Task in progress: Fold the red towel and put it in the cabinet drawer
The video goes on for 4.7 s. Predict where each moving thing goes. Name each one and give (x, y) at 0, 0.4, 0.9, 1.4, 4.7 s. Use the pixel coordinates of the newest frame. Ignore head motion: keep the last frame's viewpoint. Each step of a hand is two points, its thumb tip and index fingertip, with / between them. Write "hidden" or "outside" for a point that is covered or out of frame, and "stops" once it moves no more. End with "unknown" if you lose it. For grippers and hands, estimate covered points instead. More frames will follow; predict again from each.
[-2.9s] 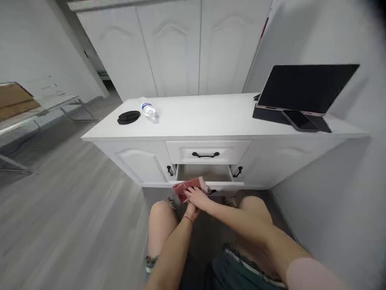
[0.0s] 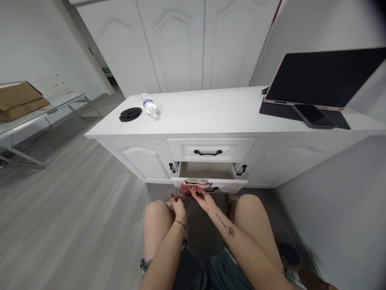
red towel with cream trim: (194, 188) (208, 190) (229, 190) (256, 188) (224, 191)
white drawer with black handle: (209, 183) (209, 183) (209, 184) (208, 179) (207, 168)
left hand: (182, 198)/(179, 196) (195, 195)/(192, 193) (203, 191)/(201, 190) (205, 186)/(202, 187) (200, 170)/(196, 168)
right hand: (197, 190)/(195, 185) (212, 193)/(212, 187) (234, 190)/(235, 185) (260, 188)/(261, 182) (226, 187)/(227, 187)

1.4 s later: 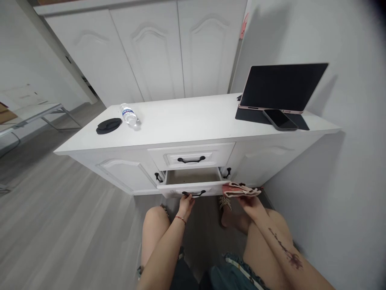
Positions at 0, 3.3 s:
red towel with cream trim: (240, 191) (211, 198)
white drawer with black handle: (194, 188) (188, 178)
left hand: (192, 194)/(189, 195) (181, 180)/(178, 179)
right hand: (243, 191)/(244, 184) (212, 194)/(213, 193)

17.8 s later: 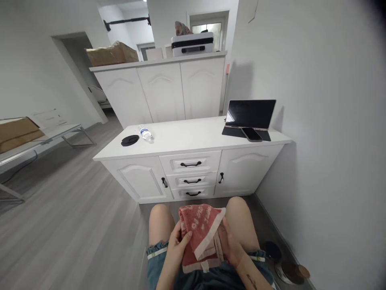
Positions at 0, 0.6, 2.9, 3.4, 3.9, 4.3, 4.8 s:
red towel with cream trim: (201, 234) (206, 227) hidden (214, 193) (212, 187) (206, 188) (191, 191)
white drawer with black handle: (192, 180) (192, 180) (193, 180) (193, 188) (195, 200) (196, 206) (195, 210)
left hand: (190, 230)/(188, 218) (192, 239)/(192, 221) (190, 181)/(190, 181) (192, 193)/(192, 191) (193, 206)/(192, 203) (194, 212)/(192, 209) (195, 217)/(192, 214)

